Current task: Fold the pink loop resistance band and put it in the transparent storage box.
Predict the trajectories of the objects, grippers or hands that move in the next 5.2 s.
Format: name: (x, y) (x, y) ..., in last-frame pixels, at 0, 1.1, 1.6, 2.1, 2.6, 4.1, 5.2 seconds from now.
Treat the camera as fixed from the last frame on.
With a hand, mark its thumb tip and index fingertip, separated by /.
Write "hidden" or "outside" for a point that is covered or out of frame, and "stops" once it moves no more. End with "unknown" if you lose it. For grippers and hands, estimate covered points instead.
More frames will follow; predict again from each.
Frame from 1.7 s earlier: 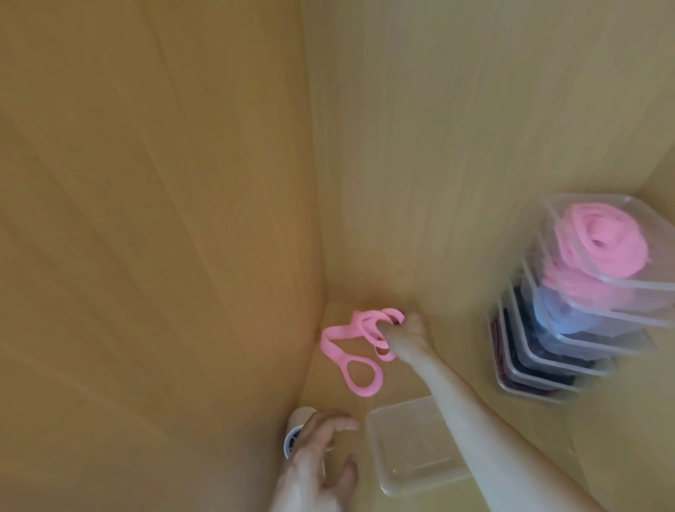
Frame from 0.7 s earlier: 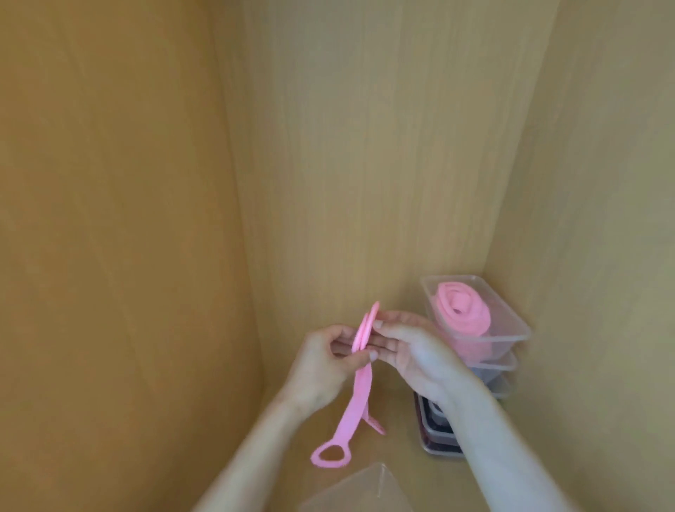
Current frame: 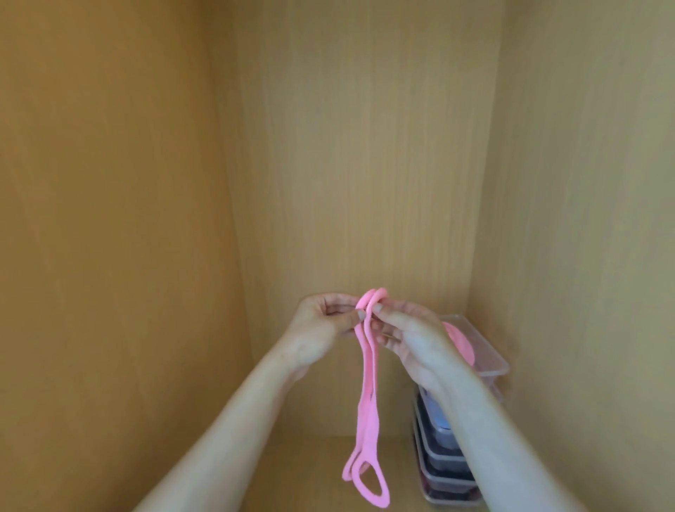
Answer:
pink loop resistance band: (368, 393) (365, 378) (371, 354) (358, 353) (350, 357) (364, 395) (362, 427)
left hand: (362, 317)/(366, 310) (352, 298)/(362, 292) (369, 357)/(374, 331) (353, 371)/(371, 360) (319, 312)/(326, 287) (365, 396)/(361, 365) (356, 433)/(369, 416)
right hand: (368, 310)/(366, 308) (385, 306)/(394, 293) (366, 271)/(367, 268) (377, 273)/(381, 258) (392, 400)/(380, 386) (374, 382)/(359, 375) (376, 411)/(385, 403)

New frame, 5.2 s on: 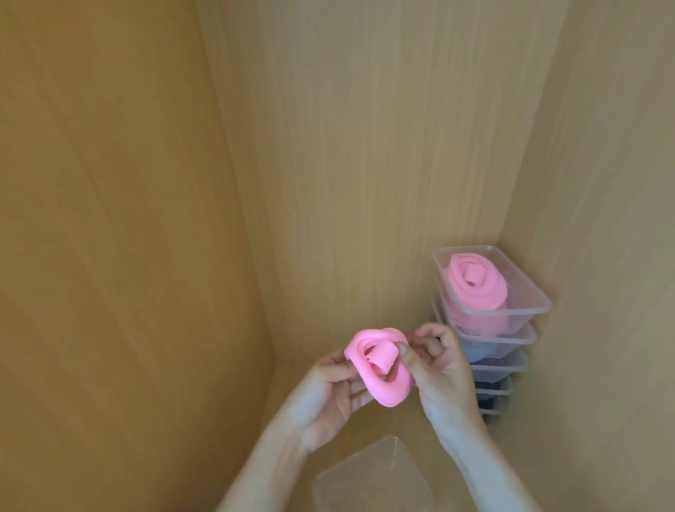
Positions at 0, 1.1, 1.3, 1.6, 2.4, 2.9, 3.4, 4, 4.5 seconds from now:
pink loop resistance band: (380, 364) (365, 480) (361, 489) (368, 489) (379, 495) (381, 496) (372, 500) stops
transparent box lid: hidden (473, 506) (473, 506) (473, 506) outside (421, 458) (379, 484) (363, 488) (363, 499)
left hand: (373, 370)/(386, 352) (337, 479)/(342, 453) (362, 502)/(363, 471) outside/(360, 468) (354, 509)/(364, 473) (369, 484)/(374, 438) (335, 475)/(344, 480) (326, 489)/(317, 458) (323, 495)/(315, 458)
right hand: (395, 348)/(405, 339) (372, 477)/(376, 455) (370, 481)/(371, 463) (376, 495)/(378, 473) outside (428, 490)/(434, 493) (396, 479)/(408, 457) (396, 453)/(401, 437) (407, 453)/(403, 445)

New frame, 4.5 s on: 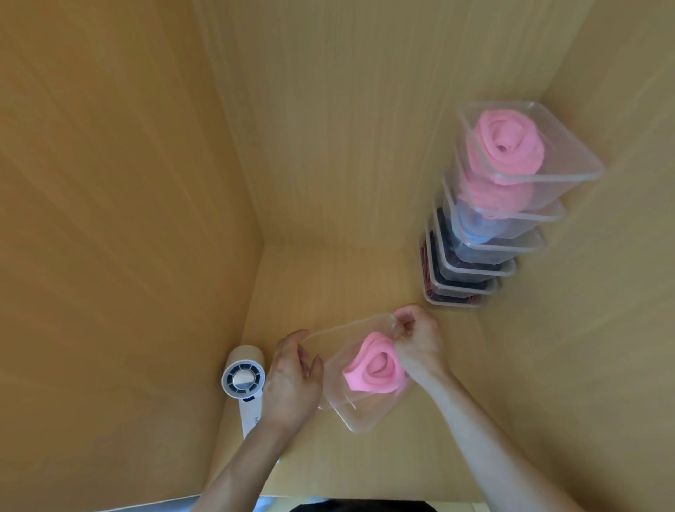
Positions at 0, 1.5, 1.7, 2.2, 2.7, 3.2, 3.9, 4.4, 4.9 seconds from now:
pink loop resistance band: (376, 365) (376, 365) (376, 365) (379, 383) (398, 390) (440, 364) hidden (674, 43) outside
transparent storage box: (365, 385) (365, 385) (365, 385) (372, 384) (402, 390) (496, 397) hidden outside outside
transparent box lid: (353, 361) (366, 369) (365, 370) (367, 370) (379, 347) (389, 293) (488, 103) (565, 67) (576, 69)
left hand: (315, 357)/(307, 328) (366, 369)/(353, 327) (369, 371)/(353, 330) (384, 412)/(358, 330) (357, 371)/(347, 325) (357, 328)/(366, 295) (435, 211)/(428, 134) (513, 144)/(509, 88) (536, 200)/(512, 86)
right hand: (397, 326)/(394, 319) (379, 357)/(374, 325) (376, 358)/(375, 323) (374, 354)/(376, 325) (374, 393)/(383, 344) (389, 344)/(396, 304) (477, 208)/(491, 156) (550, 166)/(564, 106) (573, 162)/(580, 91)

